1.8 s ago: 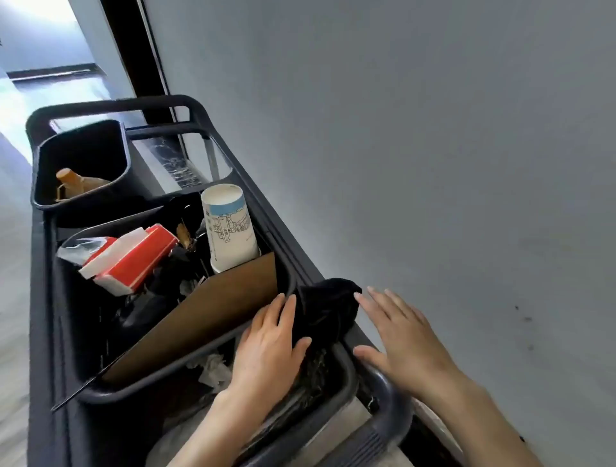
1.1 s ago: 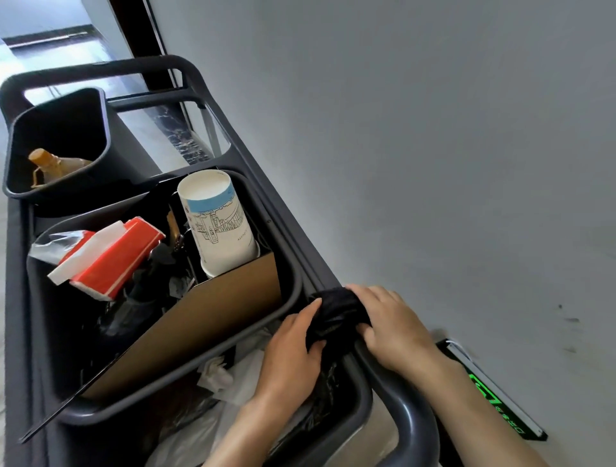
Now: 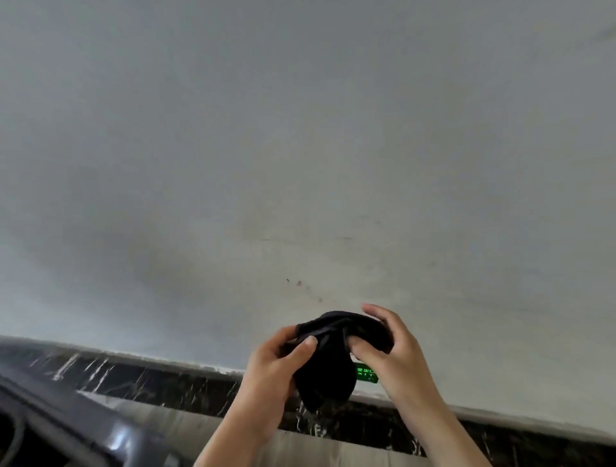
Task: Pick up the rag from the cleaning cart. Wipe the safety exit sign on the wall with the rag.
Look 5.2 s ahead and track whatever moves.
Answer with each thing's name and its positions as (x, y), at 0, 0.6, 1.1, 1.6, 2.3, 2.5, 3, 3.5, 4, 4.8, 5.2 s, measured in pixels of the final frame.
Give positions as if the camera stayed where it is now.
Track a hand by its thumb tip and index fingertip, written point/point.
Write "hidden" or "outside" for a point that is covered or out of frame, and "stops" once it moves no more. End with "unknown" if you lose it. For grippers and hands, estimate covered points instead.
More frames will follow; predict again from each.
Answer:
black rag: (329, 354) (357, 370) (343, 386) (339, 385) (340, 382) (343, 379) (301, 355) (303, 358) (331, 360) (360, 362) (368, 371)
left hand: (314, 342)/(320, 329) (347, 370)/(347, 359) (328, 378)/(331, 372) (323, 378)/(329, 378) (323, 317)/(328, 307) stops
right hand: (346, 340)/(355, 308) (367, 353)/(353, 352) (350, 376)/(347, 370) (339, 376)/(340, 369) (338, 378)/(345, 367) (338, 372)/(347, 365) (310, 359)/(303, 345) (312, 372)/(307, 352) (339, 374)/(336, 356) (361, 369)/(369, 356) (367, 369)/(374, 366)

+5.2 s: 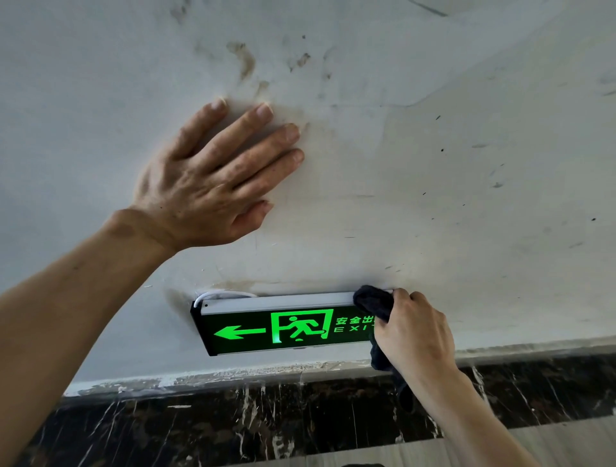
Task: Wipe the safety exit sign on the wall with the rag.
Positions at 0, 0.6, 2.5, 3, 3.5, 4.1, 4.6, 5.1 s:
black rag: (379, 318) (438, 338) hidden hidden hidden (391, 333) (321, 335) (232, 342)
right hand: (378, 314)/(389, 304) (436, 332)/(454, 310) unknown

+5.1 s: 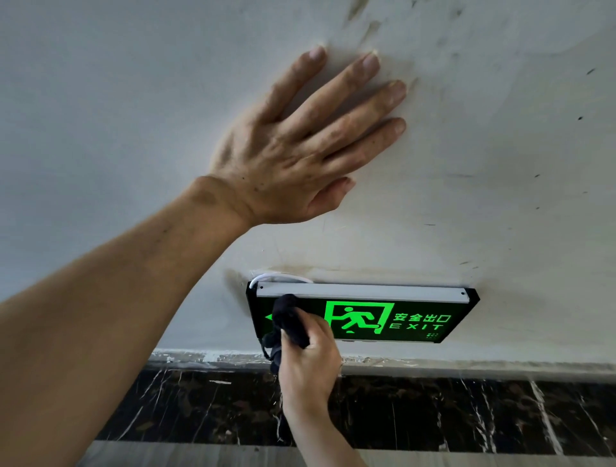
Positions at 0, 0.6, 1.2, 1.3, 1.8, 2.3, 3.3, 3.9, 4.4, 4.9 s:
black rag: (285, 327) (388, 367) (419, 344) (398, 342) (326, 339) (261, 366) (338, 353) (256, 359) (323, 375) (326, 389)
left hand: (345, 153)/(392, 90) (346, 155)/(391, 91) (346, 154)/(391, 89) (347, 157)/(395, 93) (346, 156)/(394, 93) (346, 156)/(395, 94) (347, 156)/(394, 94) (346, 158)/(396, 94) (354, 229)/(385, 169) (318, 371)/(310, 339)
right hand: (282, 326)/(285, 308) (392, 357)/(408, 346) (411, 336)/(425, 328) (394, 336)/(407, 329) (322, 334)/(325, 323) (265, 359)/(261, 351) (339, 348)/(347, 335) (255, 349)/(257, 341) (321, 367)/(326, 344) (354, 341)/(316, 352)

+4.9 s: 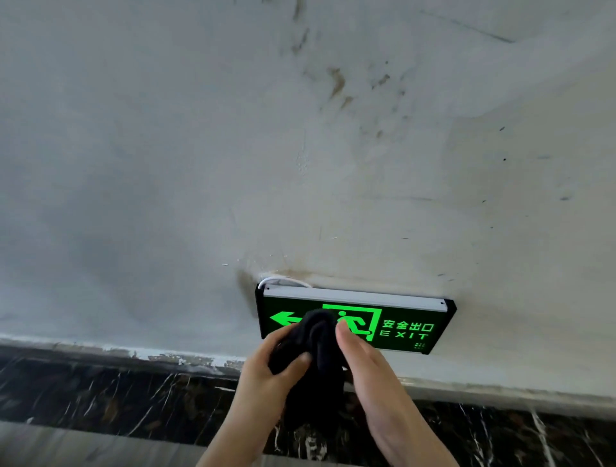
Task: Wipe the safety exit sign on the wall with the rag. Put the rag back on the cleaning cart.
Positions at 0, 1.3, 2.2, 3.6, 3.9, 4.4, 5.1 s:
black rag: (315, 366) (244, 299) (304, 386) (354, 306) (444, 172) hidden hidden
left hand: (310, 357)/(305, 330) (251, 319)/(239, 289) (296, 393)/(295, 370) (305, 310)/(344, 309) (276, 184)/(384, 228) unknown
right hand: (336, 321)/(307, 332) (324, 216)/(328, 171) (325, 218)/(328, 170) (387, 262)/(390, 238) outside unknown

